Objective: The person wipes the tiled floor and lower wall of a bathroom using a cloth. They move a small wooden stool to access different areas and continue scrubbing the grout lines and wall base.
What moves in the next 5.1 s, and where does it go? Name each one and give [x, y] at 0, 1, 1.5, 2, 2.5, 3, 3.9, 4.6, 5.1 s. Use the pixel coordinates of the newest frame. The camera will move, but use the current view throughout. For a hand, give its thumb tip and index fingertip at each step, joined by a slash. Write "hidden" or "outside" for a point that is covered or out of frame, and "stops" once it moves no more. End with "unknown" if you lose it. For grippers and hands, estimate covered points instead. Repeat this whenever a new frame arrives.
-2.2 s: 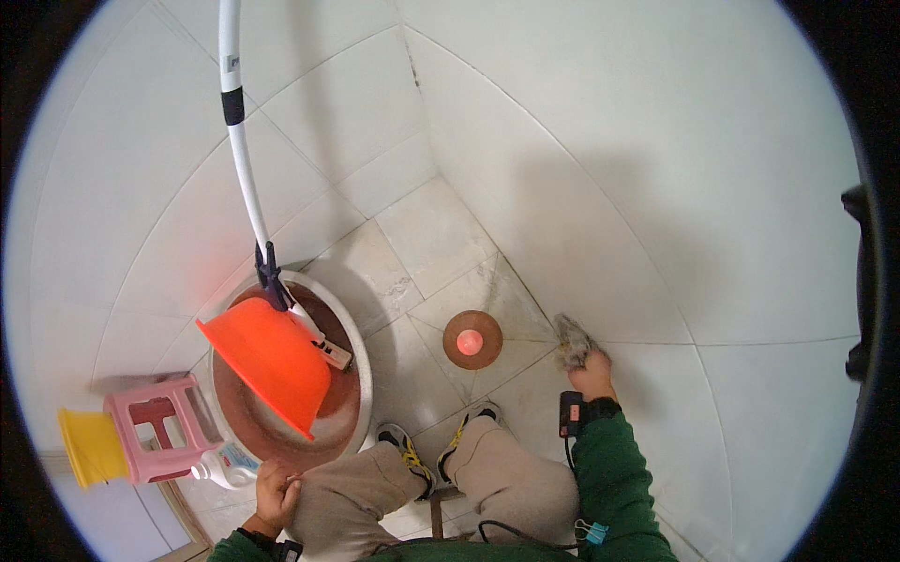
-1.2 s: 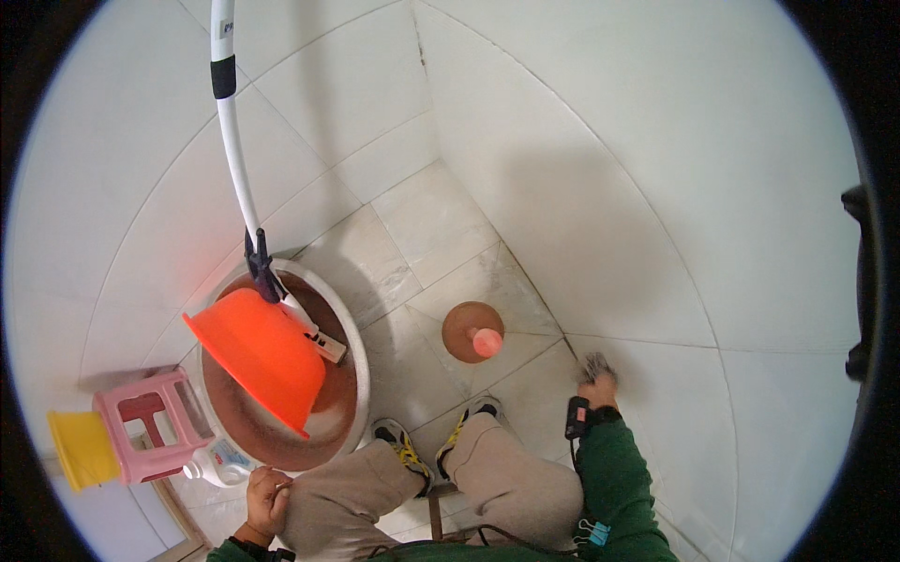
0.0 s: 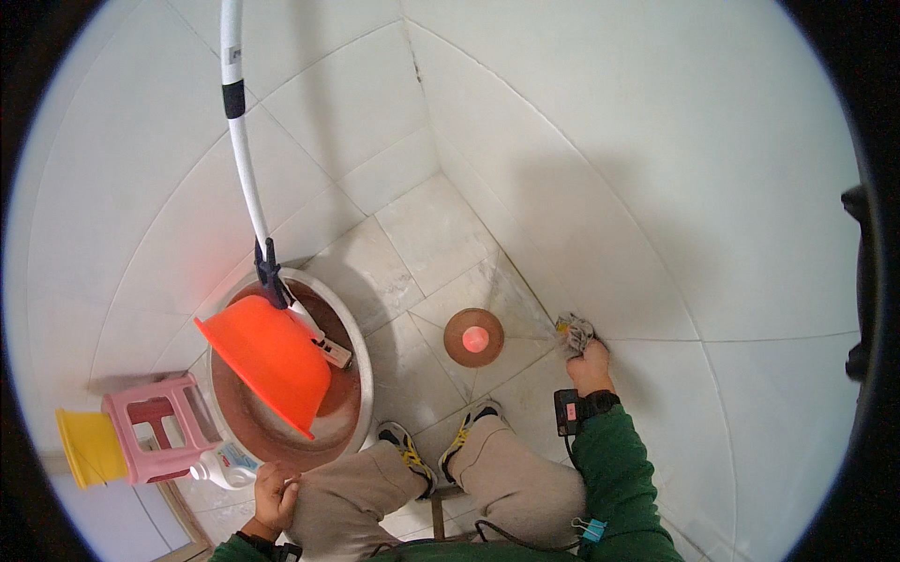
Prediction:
grey cleaning cloth: [574, 333] [623, 415] [543, 314] [572, 346] [582, 358] [592, 376] [520, 226] [522, 258] [517, 253]
left hand: [297, 486]/[296, 480] [291, 488]/[290, 483] [287, 500]/[287, 493] [287, 498]/[288, 491] [288, 497]/[288, 491] [289, 496]/[289, 490] [291, 497]/[291, 490] [286, 482]/[287, 475] [285, 472]/[287, 466]
right hand: [570, 357]/[576, 340] [611, 421]/[622, 418] [549, 331]/[545, 321] [571, 364]/[572, 356] [572, 365]/[571, 359] [577, 384]/[581, 375] [529, 259]/[529, 240] [531, 273]/[529, 259] [529, 272]/[530, 261]

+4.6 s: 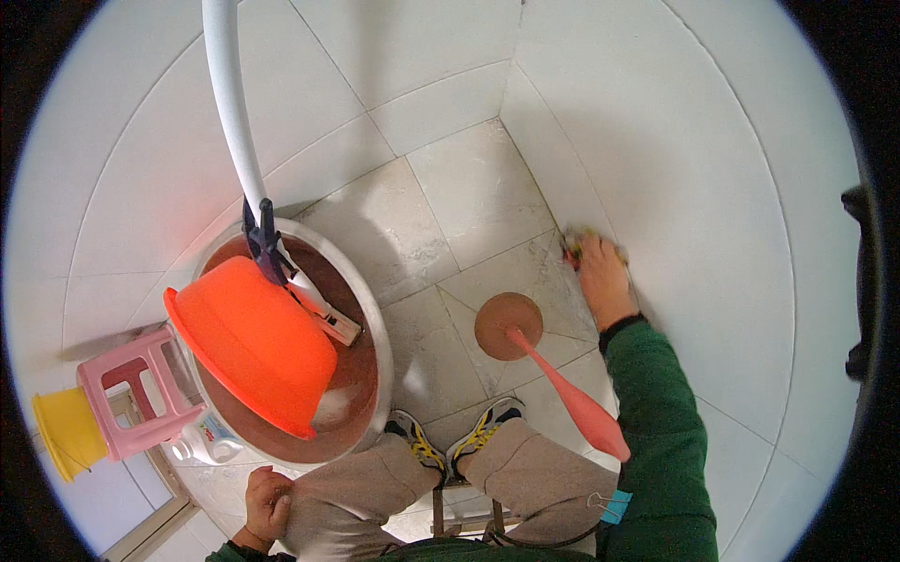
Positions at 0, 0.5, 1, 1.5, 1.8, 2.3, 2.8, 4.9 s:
grey cleaning cloth: [581, 246] [571, 234] [590, 231] [607, 264] [612, 297] [606, 202] [639, 185] [590, 238]
left hand: [290, 499]/[290, 488] [290, 492]/[290, 480] [294, 500]/[294, 486] [295, 508]/[295, 494] [297, 510]/[296, 496] [300, 516]/[298, 500] [303, 515]/[302, 499] [296, 503]/[294, 487]
right hand: [588, 267]/[589, 249] [581, 260]/[583, 247] [589, 262]/[594, 251] [605, 283]/[609, 269] [615, 313]/[618, 298] [616, 244]/[620, 230] [653, 231]/[653, 206] [593, 270]/[597, 260]

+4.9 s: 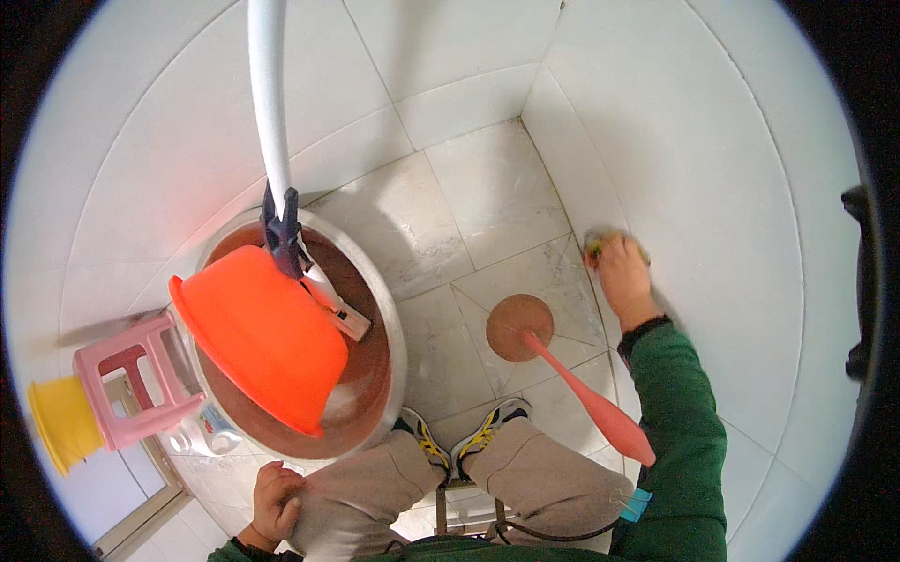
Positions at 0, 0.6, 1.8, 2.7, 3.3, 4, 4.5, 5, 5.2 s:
grey cleaning cloth: [605, 244] [646, 440] [623, 470] [578, 530] [608, 443] [638, 474] outside [707, 497] [709, 478]
left hand: [303, 502]/[301, 485] [315, 511]/[313, 495] outside unknown
right hand: [606, 277]/[610, 267] [630, 449]/[636, 443] [615, 489]/[616, 488] [570, 534]/[567, 532] [606, 448]/[610, 442] [630, 483]/[636, 466] outside/[697, 559] [508, 514]/[510, 505] [502, 513]/[503, 505]

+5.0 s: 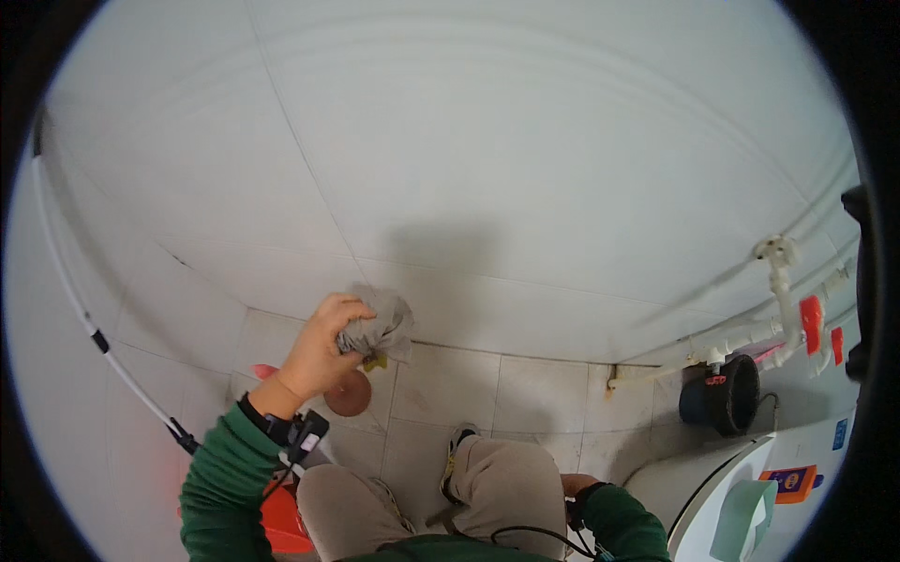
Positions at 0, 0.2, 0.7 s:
grey cleaning cloth: [377, 325] [407, 310] [454, 340]
small wooden stool: [444, 518] [446, 517] [424, 543]
left hand: [358, 352]/[372, 315] [375, 337]/[400, 306] [418, 356]/[455, 345]
right hand: [528, 481]/[525, 475] [522, 486]/[520, 481] [510, 547]/[510, 540]

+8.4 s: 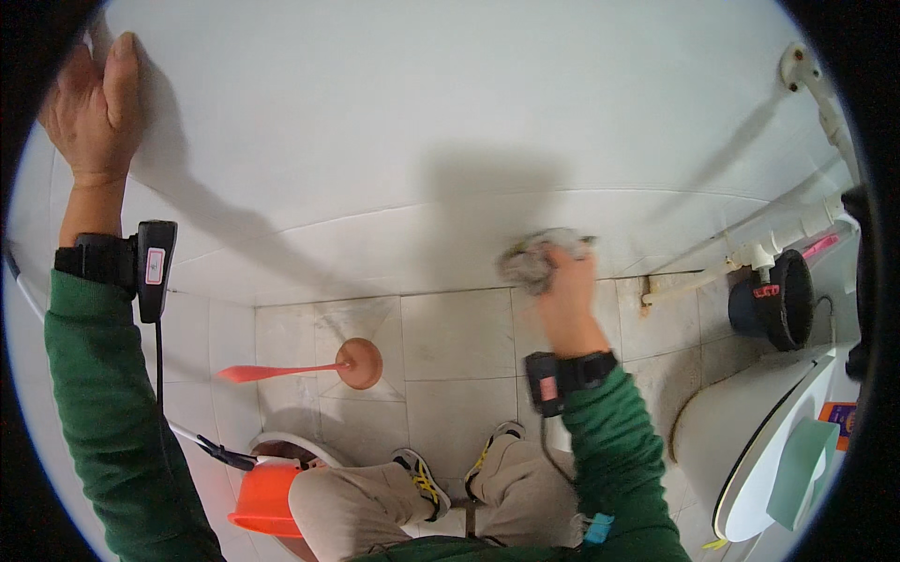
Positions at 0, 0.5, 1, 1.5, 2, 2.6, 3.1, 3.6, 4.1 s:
grey cleaning cloth: [540, 257] [534, 231] [498, 238] [520, 408] [496, 411] [440, 409] [451, 405] [564, 397] [568, 398]
right hand: [559, 250]/[573, 239] [528, 245]/[551, 214] [471, 267]/[476, 243] [526, 403]/[534, 364] [506, 406]/[510, 377] [436, 406]/[439, 376] [452, 407]/[454, 372] [578, 393]/[582, 370] [580, 400]/[587, 366]

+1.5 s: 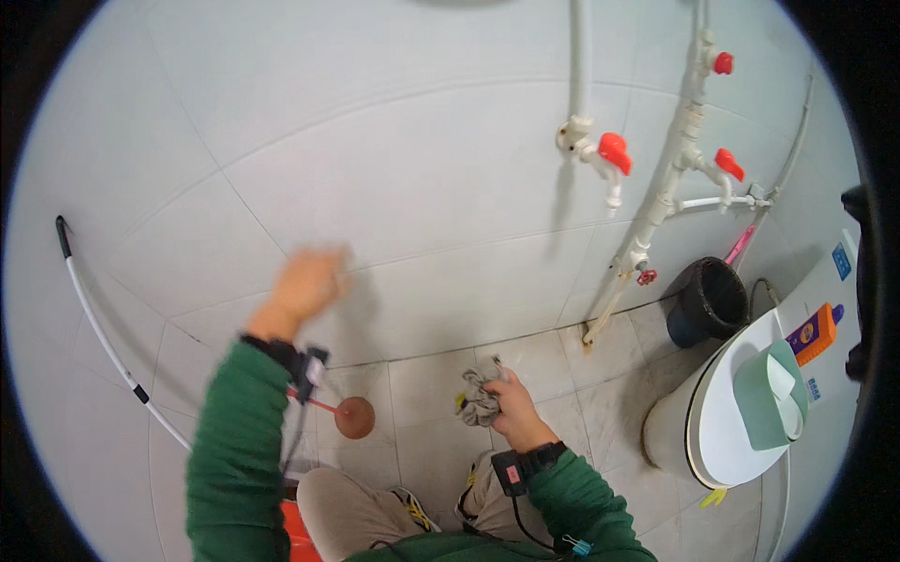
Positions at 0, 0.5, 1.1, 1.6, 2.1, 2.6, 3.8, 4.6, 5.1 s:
grey cleaning cloth: [482, 392] [465, 394] [426, 416] [434, 405] [516, 389] [519, 390] [489, 399] stops
left hand: [344, 285]/[342, 254] [322, 457]/[313, 459] [338, 481]/[331, 487] [328, 492]/[323, 501] [326, 476]/[321, 483] [317, 478]/[314, 484] stops
right hand: [484, 383]/[487, 362] [471, 385]/[471, 370] [422, 410]/[423, 394] [434, 403]/[434, 382] [524, 381]/[524, 367] [527, 386]/[527, 364] [495, 398]/[496, 373] stops

